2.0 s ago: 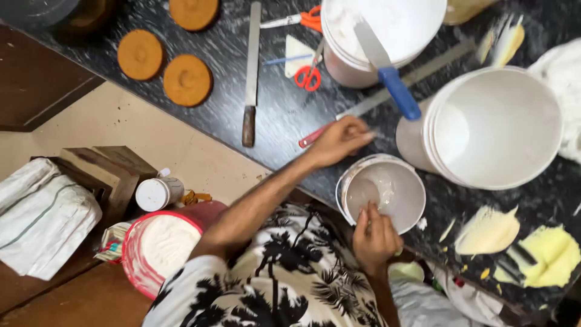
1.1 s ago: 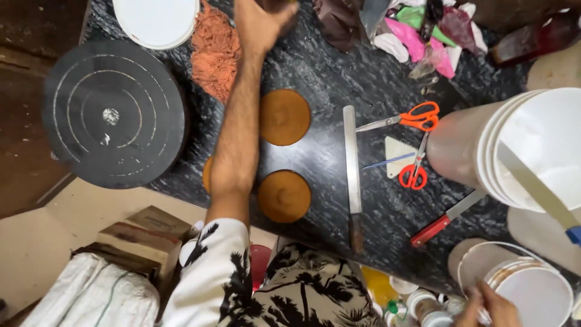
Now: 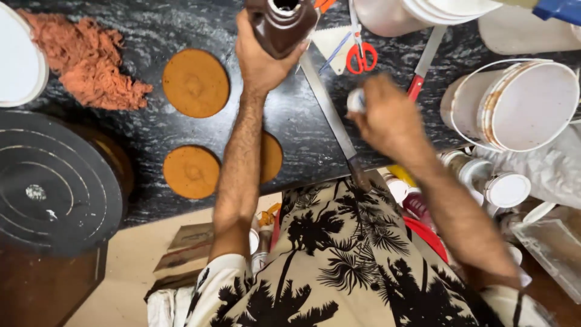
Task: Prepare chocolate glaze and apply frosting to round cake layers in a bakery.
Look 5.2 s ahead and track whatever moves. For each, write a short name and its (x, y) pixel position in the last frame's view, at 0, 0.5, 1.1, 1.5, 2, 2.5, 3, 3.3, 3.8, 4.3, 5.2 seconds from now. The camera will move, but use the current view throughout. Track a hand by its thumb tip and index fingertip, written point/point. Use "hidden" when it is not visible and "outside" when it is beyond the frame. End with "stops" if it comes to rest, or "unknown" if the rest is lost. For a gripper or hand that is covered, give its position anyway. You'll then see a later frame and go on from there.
brown syrup bottle: (281, 23) (318, 15) (491, 85) (486, 90) (482, 88) (464, 93) (478, 96) (476, 96) (490, 94) (494, 91) (508, 94)
white bottle cap: (357, 100) (357, 42) stops
small clear plastic cup: hidden hidden hidden (496, 83) (496, 91) (499, 95) (497, 94) (495, 95) (493, 93) (496, 89) (499, 82)
long wooden-handled knife: (331, 114) (359, 93) (333, 48) stops
left hand: (307, 44)/(262, 3) (340, 60)/(261, 14) (456, 104)/(473, 53) (437, 101)/(470, 60) (433, 98)/(482, 60) (420, 100)/(465, 65) (434, 100)/(488, 66) (437, 96)/(483, 66) (457, 93)/(492, 67) (456, 96)/(505, 62) (472, 116)/(505, 62)
right hand: (351, 114)/(365, 91) (360, 144)/(364, 115) (497, 88)/(490, 71) (510, 84)/(503, 67) (510, 93)/(521, 77) (516, 90)/(518, 100) (513, 91)/(515, 101) (512, 90)/(513, 101) (509, 88)/(510, 99) (513, 86)/(512, 97) (517, 84)/(525, 67)

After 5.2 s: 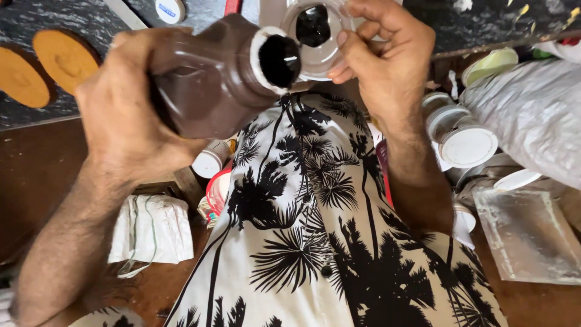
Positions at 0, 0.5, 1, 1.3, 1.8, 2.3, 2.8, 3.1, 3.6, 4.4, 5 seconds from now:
brown syrup bottle: (218, 80) (223, 90) (183, 94) (131, 85) (98, 88) (66, 99) (66, 99) (66, 99) (183, 76) (234, 87) (245, 94)
white bottle cap: (170, 9) (170, 9) (170, 9) (170, 9) (170, 9) (170, 9) (170, 9) (170, 9) outside (285, 82) (259, 104)
small clear plastic cup: (318, 36) (293, 53) (306, 34) (306, 18) (322, 25) (312, 43) (290, 52) hidden hidden hidden hidden
left hand: (222, 107)/(159, 38) (213, 119)/(175, 59) (220, 106)/(154, 67) (178, 84)/(103, 74) (172, 117)/(48, 68) (138, 125)/(106, 106) (155, 113)/(112, 101) (157, 130)/(52, 136) (227, 86)/(147, 38) (260, 106)/(204, 50) (268, 111)/(226, 47)
right hand: (345, 34)/(346, 7) (344, 48)/(351, 14) (368, 34)/(364, 18) (367, 37)/(347, 34) (369, 41)/(365, 36) (358, 48)/(351, 32) (327, 54)/(315, 17) (163, 22)/(122, 6) outside (158, 97)/(185, 57) (198, 151)/(186, 109)

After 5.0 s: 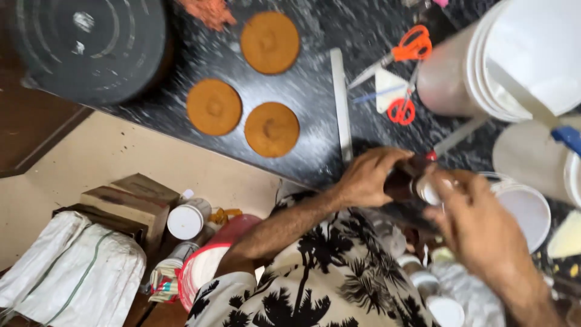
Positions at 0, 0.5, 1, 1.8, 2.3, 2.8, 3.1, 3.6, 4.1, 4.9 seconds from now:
brown syrup bottle: (409, 180) outside hidden hidden hidden hidden hidden hidden hidden hidden
small stained white bucket: (517, 211) (517, 211) (517, 211) (457, 146) (448, 168) (436, 148) (435, 138) (441, 139) (448, 134) (429, 114)
left hand: (403, 194)/(407, 152) outside unknown
right hand: (427, 201)/(435, 177) (459, 224)/(474, 205) (484, 165)/(494, 159) (485, 161)/(496, 155) (477, 191)/(496, 162) (455, 178)/(480, 150) (449, 167)/(475, 140) (461, 156)/(488, 135) (461, 162)/(492, 130) (413, 116)/(418, 101)

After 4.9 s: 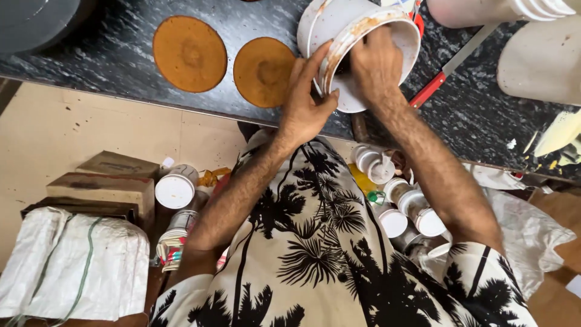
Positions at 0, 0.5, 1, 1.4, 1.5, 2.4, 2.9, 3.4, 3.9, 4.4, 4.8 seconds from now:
small clear plastic cup: hidden hidden (356, 45) (471, 35) (467, 36) (347, 32) (466, 35) (391, 36) (350, 37) (358, 47) (366, 55)
small stained white bucket: (360, 50) (360, 54) (357, 55) (357, 53) (358, 54) (338, 47) (347, 52) (361, 48) (339, 52) (348, 53) (366, 74)
left hand: (333, 95)/(325, 43) (331, 93)/(321, 41) (328, 85)/(312, 32) (326, 80)/(307, 30) (327, 80)/(308, 29) (323, 80)/(297, 31) (321, 77)/(296, 30) (337, 88)/(319, 40) (324, 77)/(301, 25) (326, 72)/(309, 20) (330, 104)/(328, 37)
right hand: (359, 53)/(360, 33) (357, 48)/(355, 33) (380, 47)/(381, 30) (486, 48)/(503, 24) (488, 50)/(505, 33) (371, 38)/(374, 20) (479, 52)/(488, 31) (358, 43)/(357, 33) (375, 34)/(379, 33) (387, 44)/(377, 31) (385, 74)/(383, 69)

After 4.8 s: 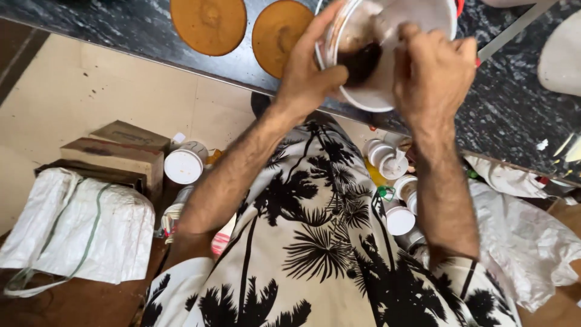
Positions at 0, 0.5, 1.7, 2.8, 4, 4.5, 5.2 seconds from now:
small clear plastic cup: (386, 27) hidden hidden hidden hidden (389, 16) (385, 8)
small stained white bucket: (383, 50) (382, 55) (370, 42) (372, 41) (376, 34) (361, 36) (371, 37)
left hand: (343, 84)/(342, 8) (344, 95)/(338, 27) (343, 86)/(326, 23) (346, 88)/(333, 28) (346, 84)/(329, 17) (342, 72)/(316, 7) (343, 78)/(322, 14)
right hand: (404, 50)/(403, 44) (382, 43)/(379, 29) (362, 36)/(357, 18) (349, 45)/(345, 32) (365, 29)/(365, 9) (415, 14)/outside (397, 38)/(394, 26)

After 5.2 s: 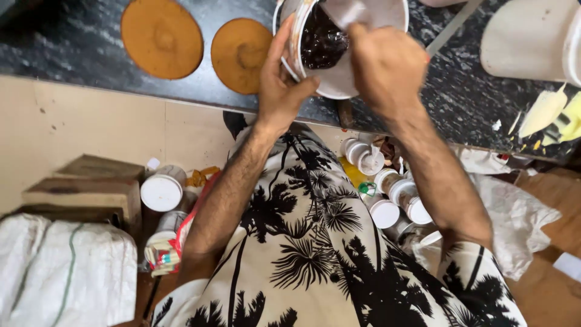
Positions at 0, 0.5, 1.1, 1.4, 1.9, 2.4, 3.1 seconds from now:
small clear plastic cup: (350, 13) (408, 18) (505, 26) (487, 33) (449, 31) (415, 30) (365, 24)
small stained white bucket: (340, 41) (339, 41) (342, 45) (343, 49) (362, 49) (342, 48) (351, 50)
left hand: (314, 81)/(290, 18) (317, 91)/(308, 25) (315, 74)/(289, 16) (315, 79)/(290, 20) (335, 97)/(332, 39) (320, 78)/(294, 21) (324, 84)/(304, 24)
right hand: (363, 41)/(359, 29) (325, 38)/(323, 24) (511, 27)/(498, 16) (484, 55)/(485, 67) (336, 52)/(342, 47) (448, 32)/(459, 14) (377, 41)/(372, 33)

